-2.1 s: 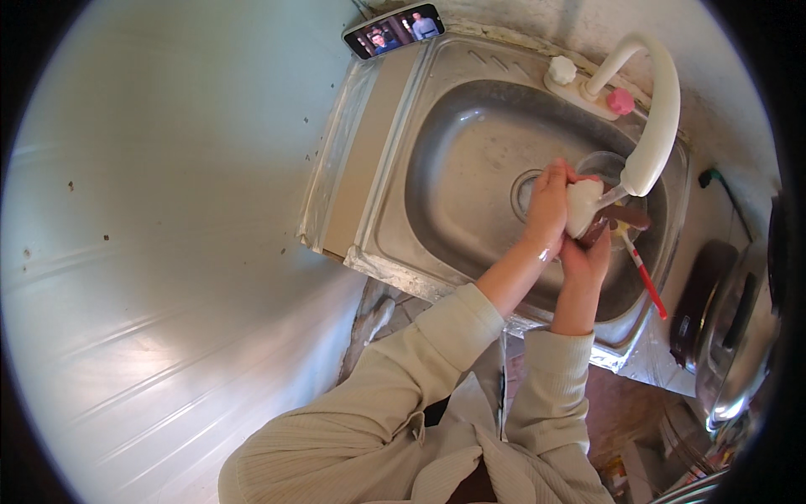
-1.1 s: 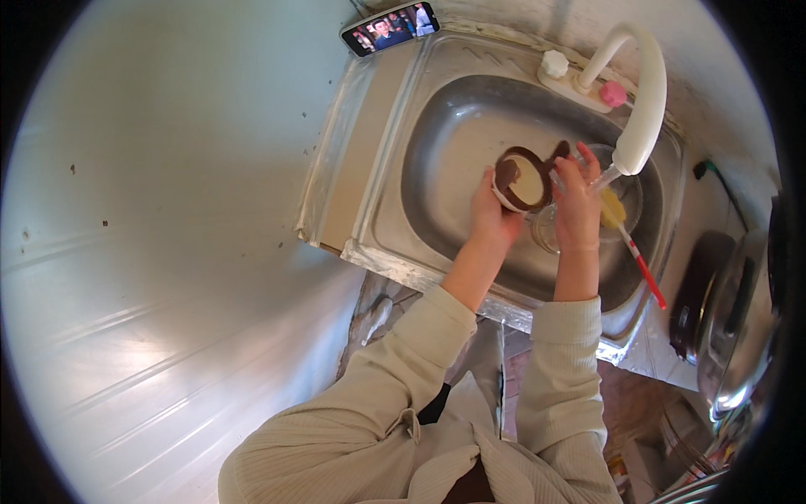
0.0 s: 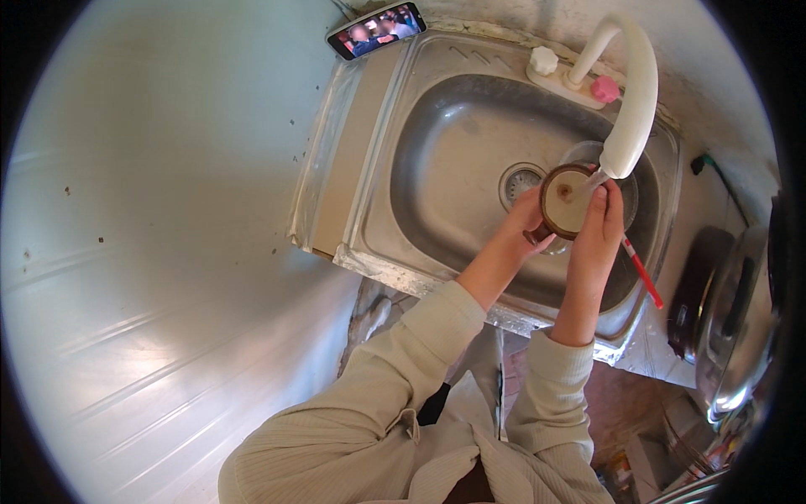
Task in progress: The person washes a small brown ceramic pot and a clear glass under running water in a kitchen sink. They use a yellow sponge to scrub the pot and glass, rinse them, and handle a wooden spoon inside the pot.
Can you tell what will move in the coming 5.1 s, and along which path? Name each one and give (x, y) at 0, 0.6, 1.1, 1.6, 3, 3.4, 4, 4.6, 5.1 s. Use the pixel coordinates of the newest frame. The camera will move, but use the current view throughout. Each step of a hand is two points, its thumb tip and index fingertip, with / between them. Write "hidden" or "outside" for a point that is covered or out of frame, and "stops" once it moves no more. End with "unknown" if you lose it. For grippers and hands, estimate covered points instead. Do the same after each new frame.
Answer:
cream cup lid with brown handles: (572, 202) (580, 217) (583, 219) (545, 208) (484, 198) (483, 205) stops
translucent beige straw: hidden hidden hidden hidden hidden hidden (557, 200) (542, 211) (545, 201)
left hand: (553, 184)/(564, 183) (571, 196)/(583, 195) (563, 199)/(570, 204) (520, 175)/(527, 177) (490, 191)/(469, 171) (494, 198)/(473, 176) (490, 197)/(472, 179) stops
right hand: (601, 189)/(597, 175) (609, 196)/(606, 183) (611, 197)/(609, 185) (559, 198)/(564, 179) (565, 236)/(581, 217) (545, 236)/(547, 215) (562, 192)/(561, 187) (553, 186)/(548, 205) (556, 181)/(547, 197)

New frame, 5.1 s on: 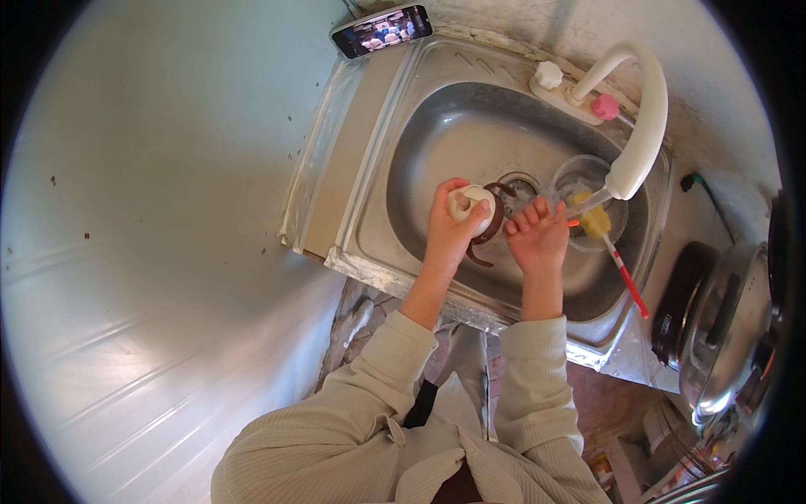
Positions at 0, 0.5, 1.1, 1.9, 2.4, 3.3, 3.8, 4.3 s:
cream cup lid with brown handles: (477, 212) (454, 200) (452, 200) (456, 203) (458, 205) (588, 230) (561, 222) (485, 199)
translucent beige straw: (539, 212) (544, 205) (544, 197) (543, 192) (562, 173) (608, 264) (591, 268) (553, 225)
left hand: (485, 203)/(468, 184) (459, 188)/(442, 171) (454, 186)/(438, 170) (455, 187)/(443, 172) (455, 186)/(445, 174) (575, 191)/(589, 202) (536, 197)/(560, 196) (457, 186)/(480, 180)
right hand: (551, 192)/(542, 208) (554, 190)/(540, 199) (547, 185)/(538, 172) (552, 182)/(547, 178) (566, 176)/(556, 174) (624, 256)/(613, 242) (619, 251)/(609, 237) (560, 218)/(564, 206)

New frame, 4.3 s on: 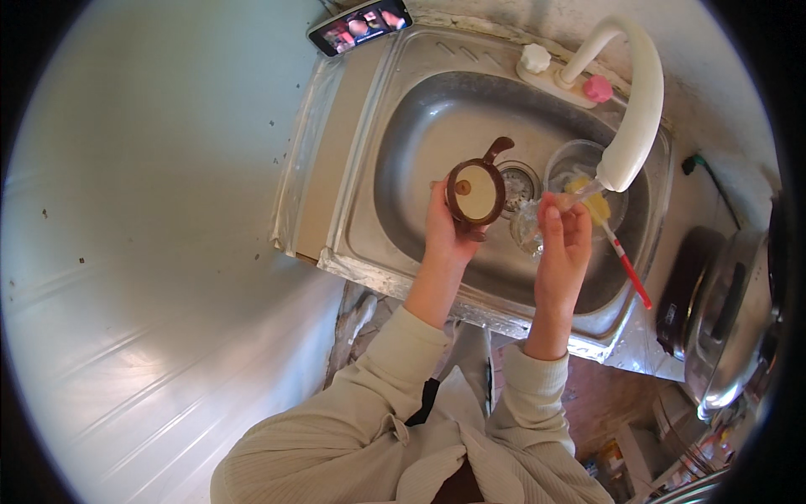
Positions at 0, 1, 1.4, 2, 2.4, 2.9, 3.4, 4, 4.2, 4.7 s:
cream cup lid with brown handles: (476, 192) (431, 194) (420, 193) (418, 190) (417, 190) (423, 190) stops
translucent beige straw: (547, 217) (524, 218) (524, 215) (515, 220) (514, 219) (531, 215) stops
left hand: (446, 180)/(470, 172) (397, 185)/(419, 174) (392, 181)/(411, 170) (387, 178)/(406, 166) (385, 178)/(406, 165) (389, 183)/(410, 171) stops
right hand: (554, 209)/(559, 196) (526, 214)/(537, 203) (528, 214)/(539, 203) (532, 212)/(544, 202) (532, 212)/(543, 203) (536, 215)/(548, 204) stops

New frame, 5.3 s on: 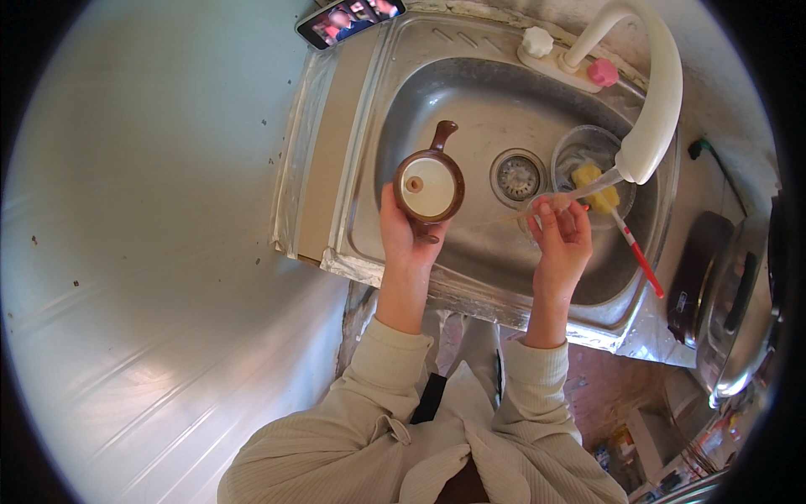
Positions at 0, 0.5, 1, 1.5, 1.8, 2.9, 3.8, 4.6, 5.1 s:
cream cup lid with brown handles: (429, 186) (426, 185) (419, 185) (417, 186) (418, 187) (418, 186) (568, 212) (557, 196) (570, 222)
translucent beige straw: (540, 208) (539, 208) (529, 208) (528, 209) (526, 210) (534, 207) (607, 211) (586, 221) (601, 235)
left hand: (391, 180)/(414, 166) (390, 177)/(412, 164) (389, 171)/(407, 158) (388, 173)/(407, 158) (387, 174)/(405, 161) (388, 174)/(406, 160) (547, 175)/(575, 179) (531, 170)/(559, 164) (552, 179)/(572, 184)
right hand: (546, 206)/(558, 195) (547, 205)/(559, 194) (541, 203)/(550, 191) (543, 203)/(553, 192) (542, 201)/(553, 191) (546, 198)/(554, 188) (592, 190)/(603, 173) (587, 185)/(585, 181) (599, 207)/(603, 195)

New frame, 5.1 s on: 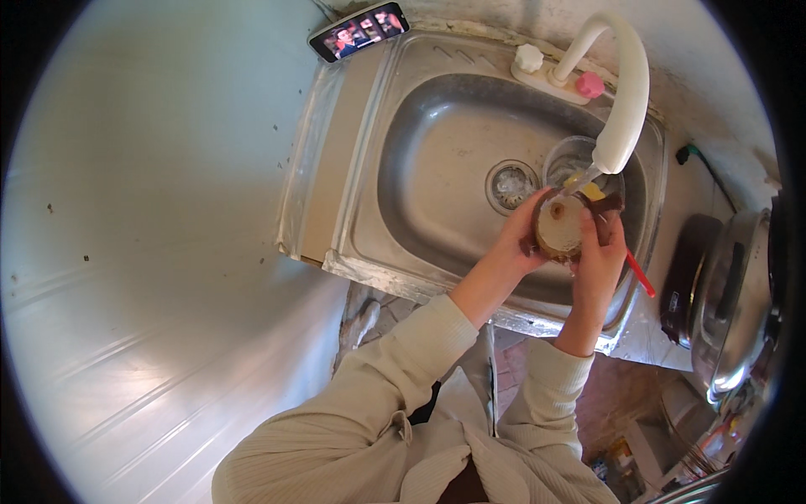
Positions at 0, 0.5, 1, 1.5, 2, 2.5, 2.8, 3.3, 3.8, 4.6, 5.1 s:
cream cup lid with brown handles: (563, 226) (581, 228) (572, 215) (543, 214) (493, 180) (469, 167) (465, 165) (464, 181) (460, 195) (444, 214) (449, 234)
translucent beige straw: (592, 237) (589, 256) (581, 240) (572, 224) (539, 181) (521, 180) (507, 179) (493, 186) (481, 194) hidden hidden
left hand: (546, 186)/(565, 190) (582, 185)/(588, 177) (546, 190)/(561, 182) (515, 164)/(540, 177) (453, 137)/(480, 142) (432, 122)/(470, 119) (420, 120)/(451, 129) (447, 136)/(455, 142) (442, 153)/(451, 158) (431, 169)/(442, 171) (414, 202)/(420, 202)
right hand: (589, 210)/(593, 200) (599, 227)/(595, 216) (580, 208)/(573, 198) (571, 211)/(563, 200) (550, 169)/(545, 151) (546, 143)/(543, 151) (508, 187)/(514, 179) (485, 181)/(493, 171) (475, 193)/(475, 181) (465, 219)/(470, 203) (453, 228)/(449, 222)

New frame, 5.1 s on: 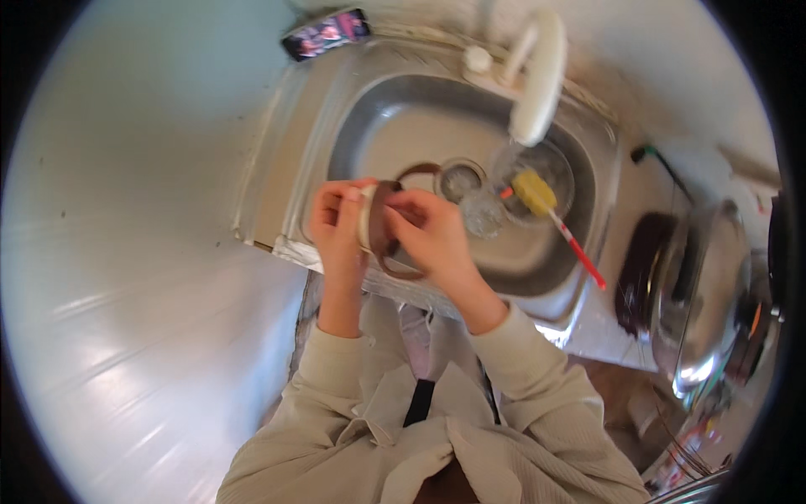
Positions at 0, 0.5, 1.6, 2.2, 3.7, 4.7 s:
cream cup lid with brown handles: (379, 218) (364, 231) (359, 237) (362, 239) (349, 239) (342, 241)
translucent beige straw: hidden (411, 228) (404, 230) (410, 229) (389, 229) (384, 233)
clear glass cup: (481, 212) (481, 212) (481, 212) (471, 220) (479, 179) (452, 193)
left hand: (346, 187)/(353, 188) (318, 206)/(334, 210) (313, 213)/(327, 220) (316, 219)/(330, 225) (300, 225)/(313, 226) (296, 224)/(309, 222)
right hand: (382, 211)/(380, 207) (502, 192)/(501, 190) (498, 190)/(503, 172) (469, 236)/(470, 192) (518, 155)/(497, 154) (467, 163)/(452, 174)

